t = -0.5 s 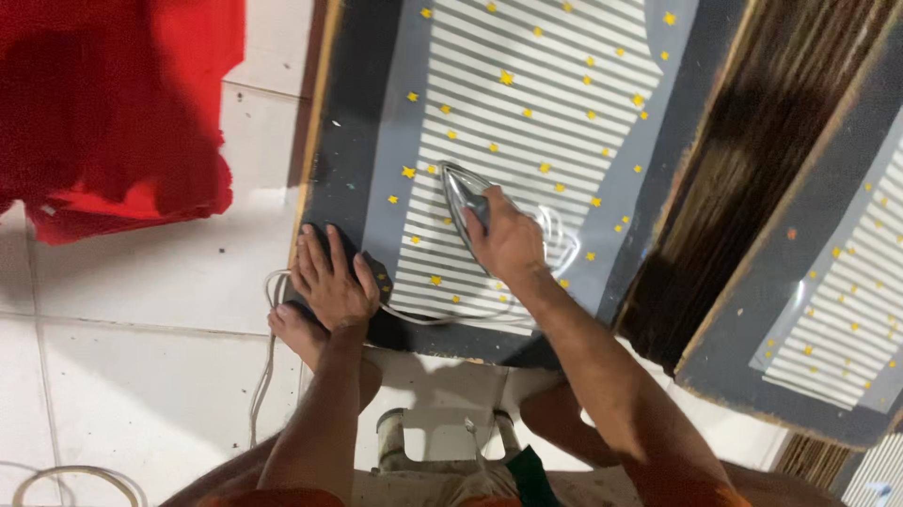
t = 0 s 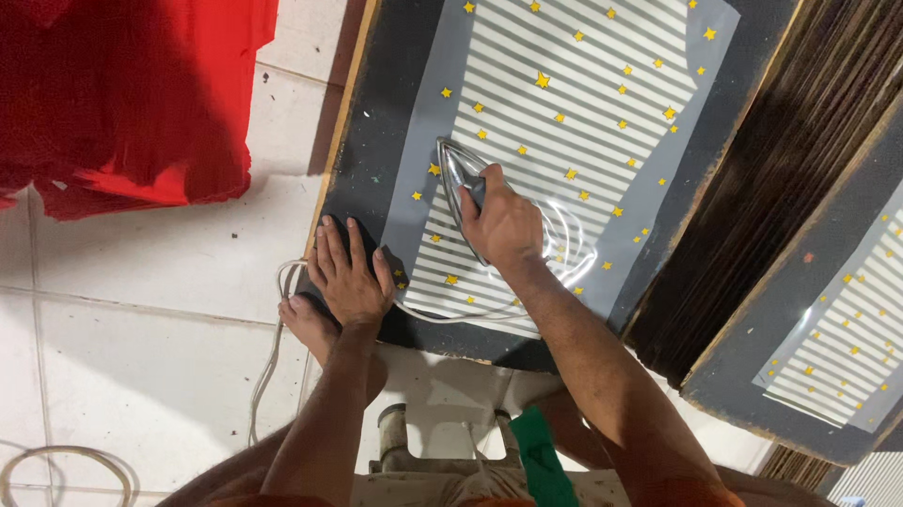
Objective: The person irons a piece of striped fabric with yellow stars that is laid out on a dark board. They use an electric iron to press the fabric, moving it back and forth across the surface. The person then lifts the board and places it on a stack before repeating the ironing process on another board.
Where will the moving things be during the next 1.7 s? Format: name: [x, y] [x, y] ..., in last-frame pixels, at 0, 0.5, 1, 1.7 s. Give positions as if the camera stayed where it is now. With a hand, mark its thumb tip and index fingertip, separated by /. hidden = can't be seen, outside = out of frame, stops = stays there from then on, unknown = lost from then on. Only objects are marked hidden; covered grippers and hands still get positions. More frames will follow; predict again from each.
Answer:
silver electric iron: [468, 194] [471, 195] [493, 151] [496, 149]
left hand: [378, 256]/[352, 227] [380, 260]/[354, 229] [383, 259]/[358, 229] [423, 216]/[406, 178]
right hand: [463, 202]/[485, 191] [466, 206]/[484, 188] [493, 146]/[510, 134] [496, 145]/[508, 135]

